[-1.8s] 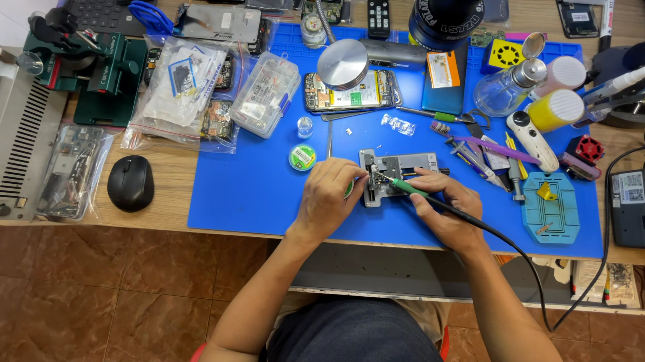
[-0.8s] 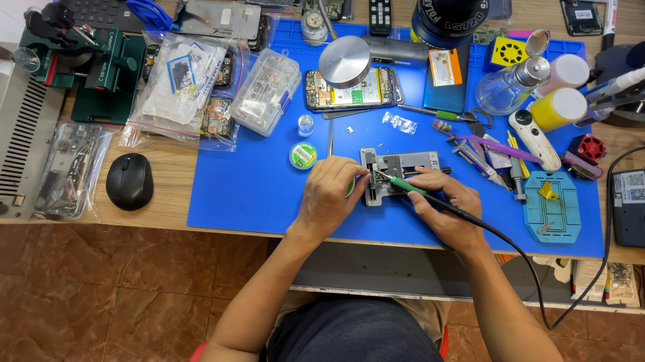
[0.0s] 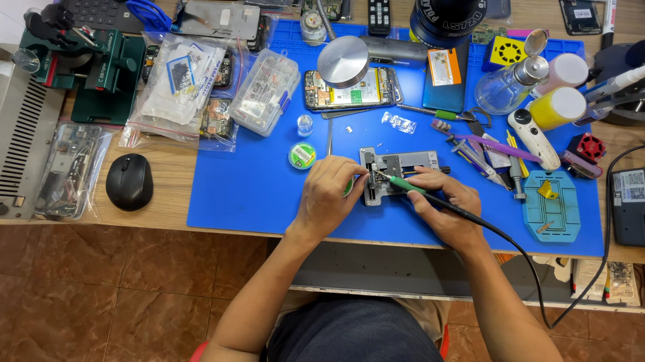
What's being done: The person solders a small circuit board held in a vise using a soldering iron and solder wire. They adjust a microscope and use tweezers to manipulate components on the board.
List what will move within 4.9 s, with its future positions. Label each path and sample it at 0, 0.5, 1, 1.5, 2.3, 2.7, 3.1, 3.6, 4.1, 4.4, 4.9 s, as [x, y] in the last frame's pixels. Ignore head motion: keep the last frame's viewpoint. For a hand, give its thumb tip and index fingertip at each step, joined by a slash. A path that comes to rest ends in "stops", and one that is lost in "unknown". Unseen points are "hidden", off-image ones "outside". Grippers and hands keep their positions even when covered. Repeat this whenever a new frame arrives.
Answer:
green-labelled solder wire spool: [349, 186] [349, 187] [350, 187] [350, 187] [351, 186] [349, 185] [349, 186] [350, 186] [310, 182] [264, 181] [257, 181]
left hand: [365, 174]/[364, 173] [365, 173]/[364, 172] [365, 173]/[364, 173] [365, 173]/[364, 172] [366, 173]/[364, 171] [365, 172]/[365, 171] [365, 172]/[365, 171] [365, 171]/[365, 170] [331, 165]/[327, 161] [286, 165]/[274, 160] [335, 180]/[322, 170]

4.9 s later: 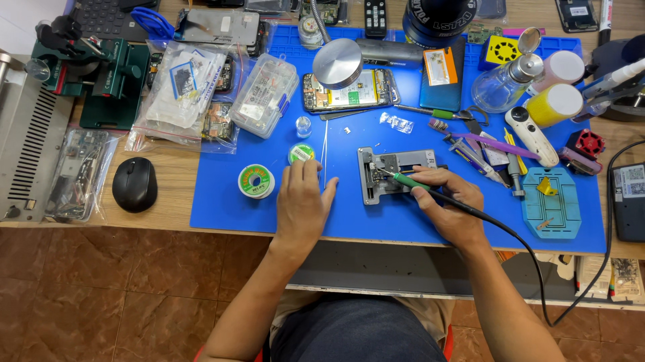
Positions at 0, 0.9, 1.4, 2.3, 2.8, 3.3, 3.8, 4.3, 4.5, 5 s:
left hand: [333, 180]/[320, 169] [342, 161]/[343, 156] stops

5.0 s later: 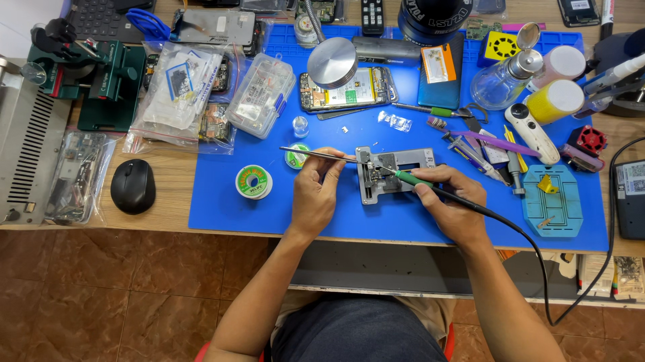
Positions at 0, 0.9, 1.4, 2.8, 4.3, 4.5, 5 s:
green-handled soldering iron: [416, 181] [415, 182] [413, 184] [419, 150] outside outside outside
metal tweezers: [322, 155] [324, 155] [323, 155] [319, 158] [307, 158] [305, 157] [322, 161]
left hand: [341, 160]/[344, 156] [343, 161]/[345, 158] [342, 161]/[344, 158] [338, 160]/[340, 157] [328, 166]/[337, 162] [326, 165]/[334, 163] [337, 177]/[339, 153]
right hand: [418, 182]/[418, 174] [416, 184]/[416, 177] [414, 184]/[414, 176] [425, 139]/[413, 143] outside outside outside

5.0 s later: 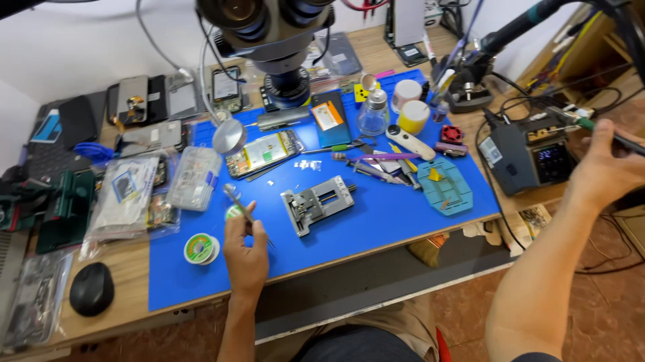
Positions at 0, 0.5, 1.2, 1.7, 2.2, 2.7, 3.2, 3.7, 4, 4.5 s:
metal tweezers: [247, 214] [266, 221] [254, 237] stops
grey vise with small circuit board: [319, 204] [319, 204] [319, 204] [318, 198] [320, 199] [319, 192] [314, 191] stops
stereo microscope: [274, 32] [274, 32] [274, 32] [286, 18] [305, 46] [305, 79] [284, 76] [281, 71] [280, 70] [286, 63]
left hand: [256, 221]/[255, 203] [265, 242]/[259, 229] [308, 244]/[269, 206] [306, 230]/[270, 188] [308, 228]/[270, 186] [313, 223]/[272, 182] [302, 223]/[264, 179] [294, 219]/[277, 213] stops
right hand: [608, 122]/[614, 130] [520, 155]/[520, 158] [332, 98]/[330, 104] [287, 10]/[289, 10] [309, 28]/[315, 33] [327, 62]/[325, 54] [308, 77]/[308, 77] [303, 74]/[302, 70] [302, 77]/[303, 82] [309, 85]/[307, 72]

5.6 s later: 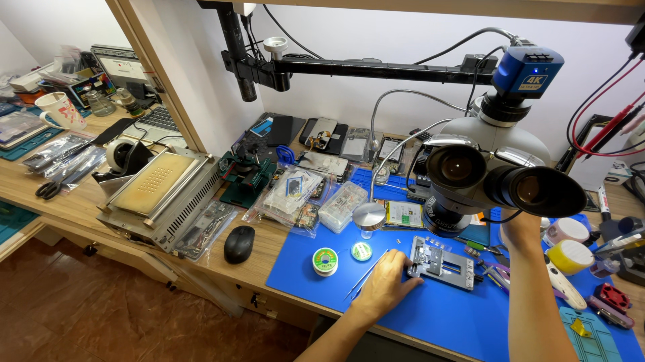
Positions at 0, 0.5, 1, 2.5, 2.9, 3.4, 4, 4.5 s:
left hand: [420, 283]/[407, 266] [420, 283]/[408, 266] [422, 281]/[409, 267] [421, 283]/[411, 266] [422, 282]/[411, 266] [421, 281]/[409, 265] [374, 252]/[373, 248] [339, 238]/[339, 234]
right hand: [498, 186]/[504, 171] [497, 189]/[503, 173] [496, 194]/[511, 178] [442, 283]/[449, 254] [442, 283]/[450, 254] [441, 280]/[449, 252] [492, 272]/[490, 276] [455, 271]/[454, 271]

